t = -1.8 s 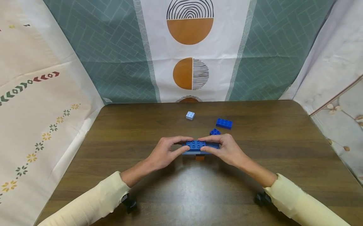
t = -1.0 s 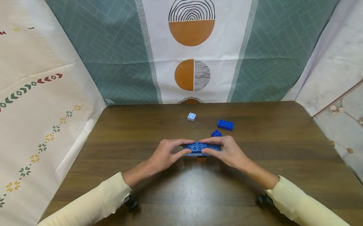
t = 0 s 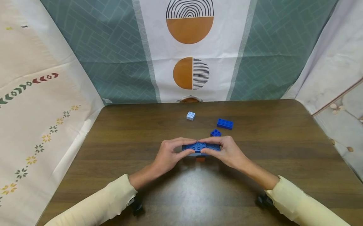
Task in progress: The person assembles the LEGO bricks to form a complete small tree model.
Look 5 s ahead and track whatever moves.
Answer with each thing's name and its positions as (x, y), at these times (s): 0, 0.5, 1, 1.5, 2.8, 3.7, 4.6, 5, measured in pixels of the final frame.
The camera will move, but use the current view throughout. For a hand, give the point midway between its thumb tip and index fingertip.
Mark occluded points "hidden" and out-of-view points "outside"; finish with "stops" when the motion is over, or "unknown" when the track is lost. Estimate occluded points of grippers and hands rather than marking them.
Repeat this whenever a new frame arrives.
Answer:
dark blue 2x2 brick: (216, 133) (216, 133) (216, 133) (216, 133) (215, 135) (217, 136) (214, 143) (211, 146)
right hand: (199, 147) (199, 146) (215, 129) (225, 121) (215, 133) (215, 135) (211, 141) (209, 145)

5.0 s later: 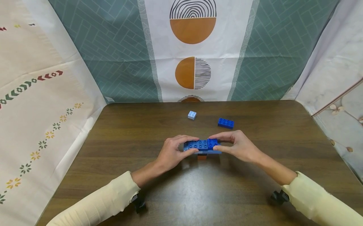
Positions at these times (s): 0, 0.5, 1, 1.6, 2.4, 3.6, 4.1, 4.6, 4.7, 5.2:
right hand: (210, 144) (210, 144) (210, 145) (210, 146) (206, 146) (215, 128) (229, 117) (228, 120) stops

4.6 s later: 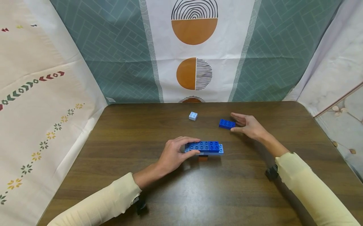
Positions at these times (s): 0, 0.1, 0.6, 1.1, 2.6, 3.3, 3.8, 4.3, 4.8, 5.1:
dark blue 2x4 brick: (227, 124) (227, 124) (228, 124) (225, 123) (205, 142) stops
right hand: (230, 121) (230, 121) (229, 123) (227, 123) (208, 143) stops

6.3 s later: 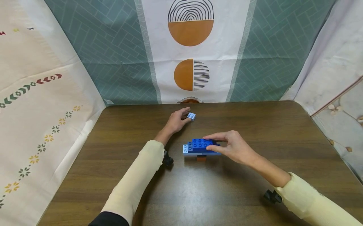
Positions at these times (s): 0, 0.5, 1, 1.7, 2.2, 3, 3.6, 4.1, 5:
pale blue 2x2 brick: (191, 117) (192, 117) (193, 116) (197, 128) (200, 137) (202, 141) stops
left hand: (189, 113) (190, 114) (190, 114) (194, 127) (199, 138) (202, 143) (202, 143) (200, 143) (188, 144)
right hand: (204, 144) (204, 145) (204, 145) (204, 144) (205, 144) (205, 144) (204, 141) (204, 142) (214, 146)

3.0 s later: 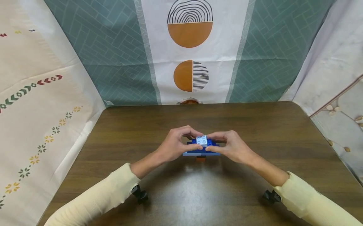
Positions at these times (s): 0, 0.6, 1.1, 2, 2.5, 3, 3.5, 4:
LEGO tree base with light blue platform and orange trunk: (201, 154) (201, 155) (201, 155) (201, 155) (201, 155) (201, 153) (199, 146) (198, 141)
medium blue 2x4 brick: (196, 151) (196, 152) (196, 152) (196, 151) (196, 150) (196, 147) (194, 137) (193, 132)
dark blue 2x2 brick: (211, 152) (211, 151) (212, 151) (212, 150) (212, 149) (212, 146) (209, 136) (206, 132)
dark blue 2x4 brick: (204, 146) (203, 147) (204, 147) (202, 146) (202, 146) (201, 143) (199, 132) (197, 128)
pale blue 2x2 brick: (201, 141) (202, 141) (202, 142) (202, 141) (202, 141) (201, 136) (198, 126) (197, 123)
left hand: (201, 143) (201, 143) (200, 143) (187, 145) (183, 151) (183, 147) (181, 141) (181, 138)
right hand: (204, 144) (203, 141) (203, 143) (213, 147) (216, 149) (216, 147) (213, 140) (212, 138)

